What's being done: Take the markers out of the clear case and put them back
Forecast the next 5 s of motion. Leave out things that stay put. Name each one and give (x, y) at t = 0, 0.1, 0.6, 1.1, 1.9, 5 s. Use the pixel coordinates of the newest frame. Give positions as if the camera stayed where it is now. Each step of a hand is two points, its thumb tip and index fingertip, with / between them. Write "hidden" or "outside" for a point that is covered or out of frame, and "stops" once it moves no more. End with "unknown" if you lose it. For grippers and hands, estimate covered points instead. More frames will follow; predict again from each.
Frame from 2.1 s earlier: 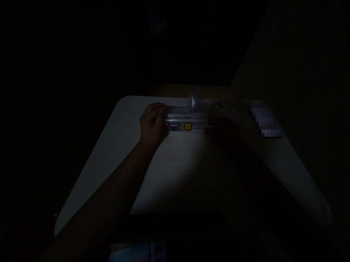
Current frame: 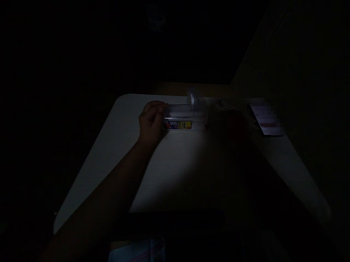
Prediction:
white marker: hidden hidden (188, 124) (192, 125) (201, 125) hidden

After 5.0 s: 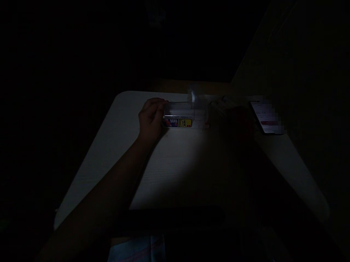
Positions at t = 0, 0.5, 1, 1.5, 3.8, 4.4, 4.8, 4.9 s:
white marker: hidden (189, 122) (194, 122) (199, 122) (226, 111) hidden hidden hidden

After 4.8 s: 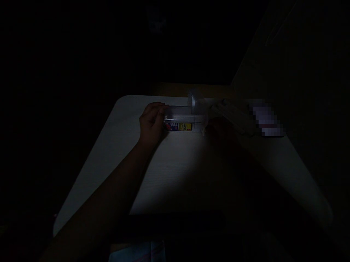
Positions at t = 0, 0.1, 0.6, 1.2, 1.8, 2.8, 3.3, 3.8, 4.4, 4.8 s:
white marker: hidden (189, 124) (194, 124) (196, 125) (199, 126) (197, 126) (213, 123) (228, 119) hidden hidden
right hand: (207, 128)/(202, 126) (207, 128)/(202, 127) (214, 126)/(207, 123) (212, 129)/(206, 123) (214, 129)/(207, 124) (209, 129)/(204, 123) unknown

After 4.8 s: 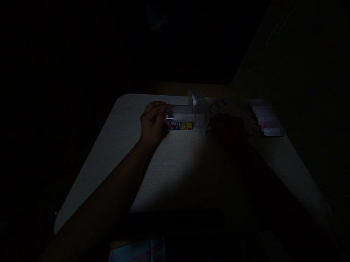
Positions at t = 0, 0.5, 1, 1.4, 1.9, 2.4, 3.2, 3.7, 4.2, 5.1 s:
white marker: hidden (191, 124) (192, 123) (197, 123) (197, 124) (196, 123) (227, 115) (226, 121) hidden hidden
right hand: (214, 126)/(210, 121) (207, 129)/(202, 127) (210, 126)/(204, 122) (213, 127)/(208, 121) (212, 127)/(207, 123) (210, 128)/(205, 122) (234, 120)/(234, 115) unknown

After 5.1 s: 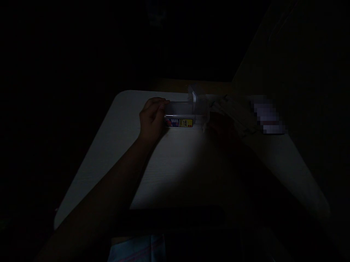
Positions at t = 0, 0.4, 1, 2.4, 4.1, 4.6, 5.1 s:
white marker: (190, 119) (192, 120) (191, 119) (195, 117) (228, 111) (227, 116) hidden
right hand: (208, 126)/(202, 118) (209, 126)/(202, 121) (206, 126)/(199, 125) (210, 125)/(205, 120) (242, 116)/(238, 111) unknown

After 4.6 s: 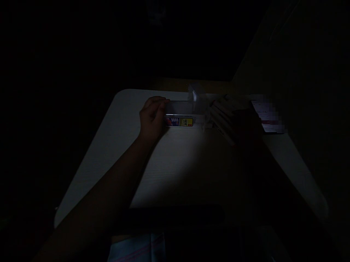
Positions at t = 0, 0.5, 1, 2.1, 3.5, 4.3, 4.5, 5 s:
white marker: hidden hidden (193, 123) (195, 122) (232, 110) (229, 113) hidden hidden

